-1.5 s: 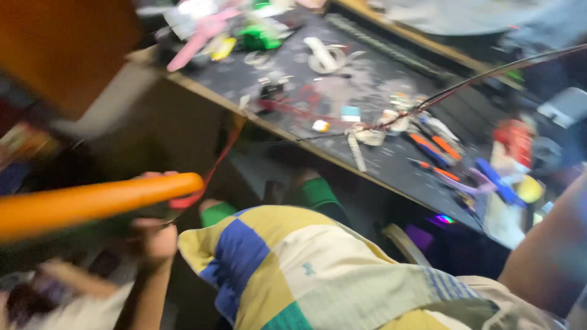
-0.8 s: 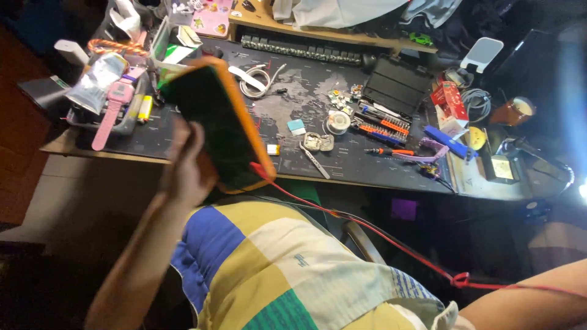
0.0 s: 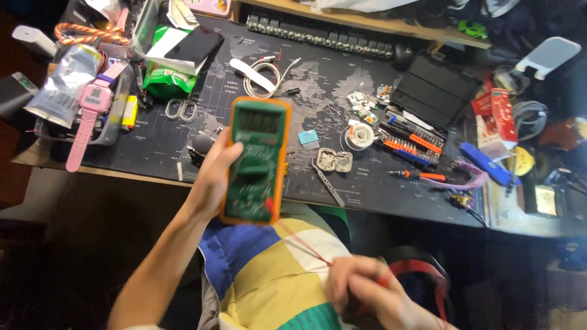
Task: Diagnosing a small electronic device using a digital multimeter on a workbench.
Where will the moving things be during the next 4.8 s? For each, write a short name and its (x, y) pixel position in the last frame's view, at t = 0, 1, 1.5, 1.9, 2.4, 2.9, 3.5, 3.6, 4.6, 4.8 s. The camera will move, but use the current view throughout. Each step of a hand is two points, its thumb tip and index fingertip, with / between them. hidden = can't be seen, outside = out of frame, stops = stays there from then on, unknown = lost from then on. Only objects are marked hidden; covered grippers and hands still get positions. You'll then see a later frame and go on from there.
green and orange digital multimeter: (256, 161) (177, 33) (223, 77) (233, 85) (226, 77) stops
red test probe with lead: (381, 286) hidden hidden hidden (340, 120) (329, 138) (318, 145) (318, 144) (316, 148) (316, 149)
black test probe with lead: hidden hidden hidden hidden (328, 119) (285, 154) (290, 165) (290, 161) stops
left hand: (239, 145)/(249, 131) outside (209, 60)/(207, 61) (221, 70)/(214, 70) (279, 117)/(279, 99) (274, 147)/(283, 136) (293, 164)/(289, 167) (289, 159)/(291, 164) (282, 156)/(290, 162) (282, 155)/(290, 162)

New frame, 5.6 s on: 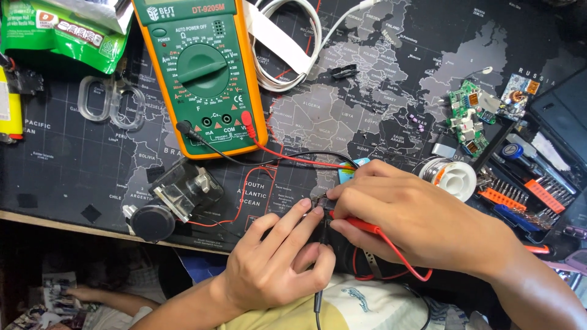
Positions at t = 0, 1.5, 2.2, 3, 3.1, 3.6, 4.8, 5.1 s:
red test probe with lead: (356, 223) (355, 219) (356, 218) (357, 217) (357, 217) (356, 216) (350, 211) (349, 209)
black test probe with lead: (322, 252) (323, 253) (328, 250) (328, 250) (328, 250) (326, 249) (217, 88) (225, 55)
left hand: (315, 243)/(322, 251) (318, 243)/(324, 253) (326, 241)/(330, 249) (323, 241)/(329, 248) (323, 241)/(330, 248) (321, 241)/(326, 246) (200, 93)/(182, 92) (197, 66)/(196, 72)

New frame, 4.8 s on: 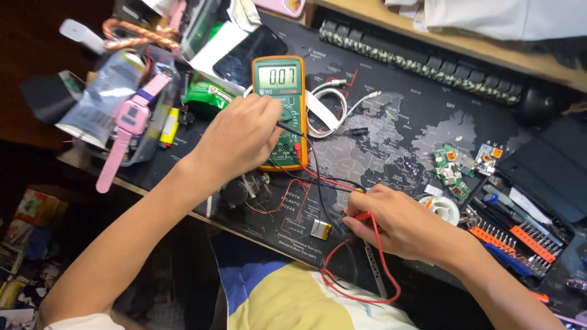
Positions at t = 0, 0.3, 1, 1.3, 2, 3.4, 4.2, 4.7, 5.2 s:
red test probe with lead: (360, 217) (359, 217) (360, 216) (359, 214) (361, 216) (361, 214) (368, 218) (374, 226) (367, 223)
black test probe with lead: (286, 127) (292, 115) (282, 127) (285, 128) (290, 130) (288, 113) (283, 310) (320, 288) (322, 284)
left hand: (277, 130)/(269, 126) (275, 119)/(275, 121) (263, 117)/(273, 116) (276, 120)/(276, 119) (282, 130)/(283, 118) (288, 121)/(275, 120) (312, 316)/(337, 262) (341, 287)/(343, 268) (345, 279)/(340, 264)
right hand: (349, 224)/(356, 224) (351, 225)/(355, 223) (353, 226)/(356, 225) (351, 226)/(352, 223) (349, 226)/(353, 223) (348, 225)/(353, 223) (352, 222)/(357, 221) (359, 233)/(364, 234) (352, 227)/(356, 226)

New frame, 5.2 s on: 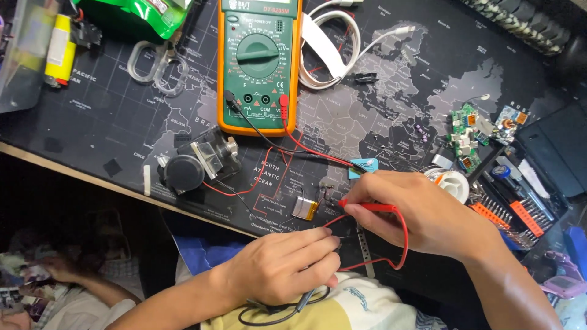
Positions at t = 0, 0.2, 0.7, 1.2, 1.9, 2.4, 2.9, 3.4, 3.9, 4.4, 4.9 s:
red test probe with lead: (369, 207) (370, 206) (371, 209) (367, 208) (367, 207) (366, 207) (366, 208) (352, 217) (349, 219) (352, 215) (354, 213)
black test probe with lead: (312, 284) (313, 277) (316, 261) (313, 260) (313, 260) (313, 260) (313, 261) (315, 256) (303, 270) (312, 271) (310, 254)
left hand: (341, 279)/(333, 258) (341, 268)/(330, 251) (340, 264)/(328, 239) (339, 261)/(325, 238) (339, 261)/(326, 238) (339, 260)/(326, 239) (339, 260)/(326, 238) (340, 258)/(329, 236) (331, 264)/(323, 240) (322, 292)/(323, 273) (332, 243)/(327, 226)
right hand: (350, 212)/(353, 209) (351, 212)/(354, 209) (351, 215)/(353, 208) (348, 212)/(352, 207) (347, 215)/(351, 208) (347, 214)/(351, 208) (345, 214)/(348, 208) (332, 217)/(353, 219) (328, 224)/(343, 218) (332, 223)/(340, 214) (333, 223)/(342, 211)

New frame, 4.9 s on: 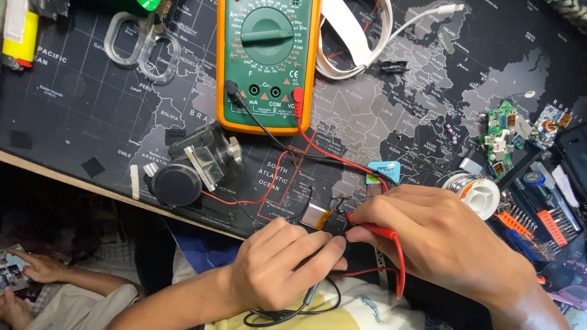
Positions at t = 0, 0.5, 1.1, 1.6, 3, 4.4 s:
black test probe with lead: (322, 273) (321, 274) (321, 275) (321, 275) (315, 279) (320, 255)
left hand: (347, 261)/(342, 241) (341, 255)/(341, 237) (341, 257)/(340, 241) (339, 256)/(340, 240) (341, 253)/(338, 244) (338, 243)/(341, 242)

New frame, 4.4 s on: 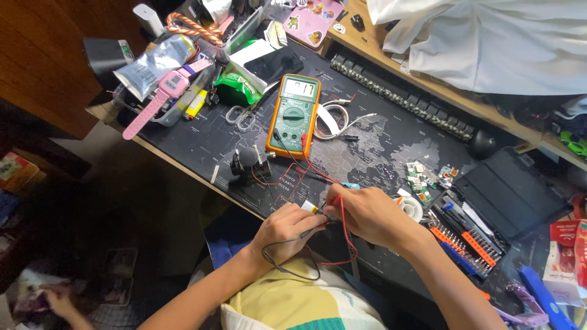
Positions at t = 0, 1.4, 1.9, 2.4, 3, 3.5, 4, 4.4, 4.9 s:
red test probe with lead: (337, 201) (364, 179) (348, 197) (360, 197) (361, 194) (359, 199) (356, 207) stops
black test probe with lead: (312, 230) (292, 227) (282, 224) (290, 203) (304, 210) (304, 230) (301, 229) (305, 225) (307, 225)
left hand: (324, 224)/(325, 219) (315, 225)/(317, 219) (305, 220)/(309, 215) (296, 204)/(308, 202) (305, 208)/(313, 207) (308, 223)/(312, 229) (314, 227)/(320, 215) (315, 219)/(317, 219) (315, 215)/(319, 217)
right hand: (329, 210)/(335, 208) (353, 179)/(347, 179) (341, 195)/(339, 203) (350, 195)/(346, 202) (350, 199)/(344, 200) (349, 201)/(343, 205) (347, 208)/(347, 207) stops

